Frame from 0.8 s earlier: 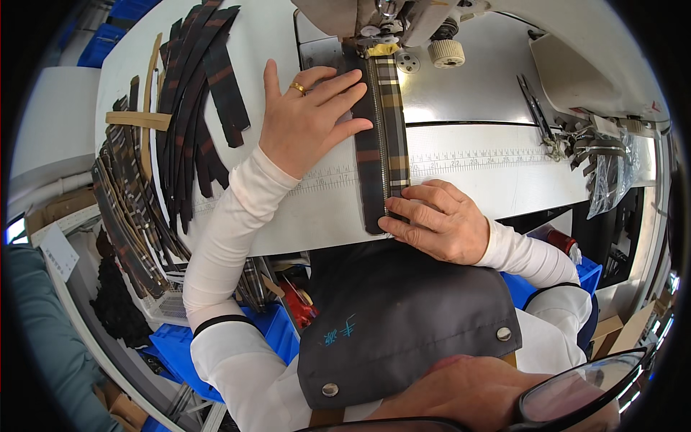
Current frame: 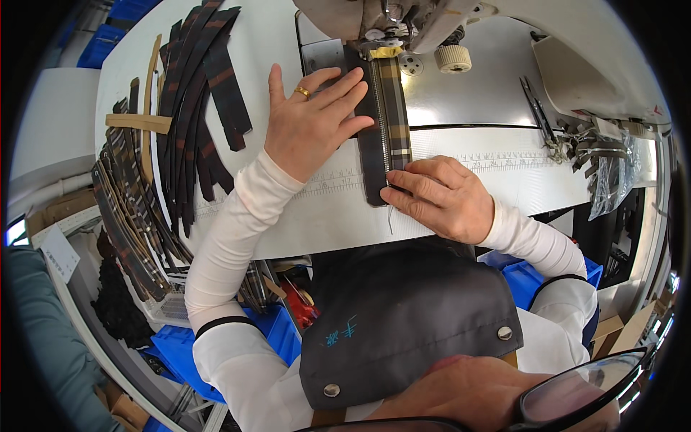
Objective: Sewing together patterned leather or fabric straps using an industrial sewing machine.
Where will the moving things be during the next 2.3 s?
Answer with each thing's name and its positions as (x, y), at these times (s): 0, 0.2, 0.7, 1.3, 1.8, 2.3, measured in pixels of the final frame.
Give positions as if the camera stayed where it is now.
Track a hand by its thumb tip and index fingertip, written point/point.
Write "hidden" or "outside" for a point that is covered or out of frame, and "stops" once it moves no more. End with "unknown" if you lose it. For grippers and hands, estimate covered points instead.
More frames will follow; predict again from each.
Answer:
dark and plaid zipper strap: (383, 124) (381, 116) (382, 103) (379, 88) (377, 76) (370, 70)
left hand: (358, 115)/(361, 89) (356, 114)/(357, 87) (359, 116)/(361, 87) (358, 114)/(355, 86) (354, 106)/(359, 81) (350, 97)/(354, 77)
right hand: (416, 206)/(391, 190) (414, 195)/(390, 178) (407, 174)/(386, 156) (403, 144)/(383, 126) (398, 119)/(380, 103) (396, 101)/(378, 85)

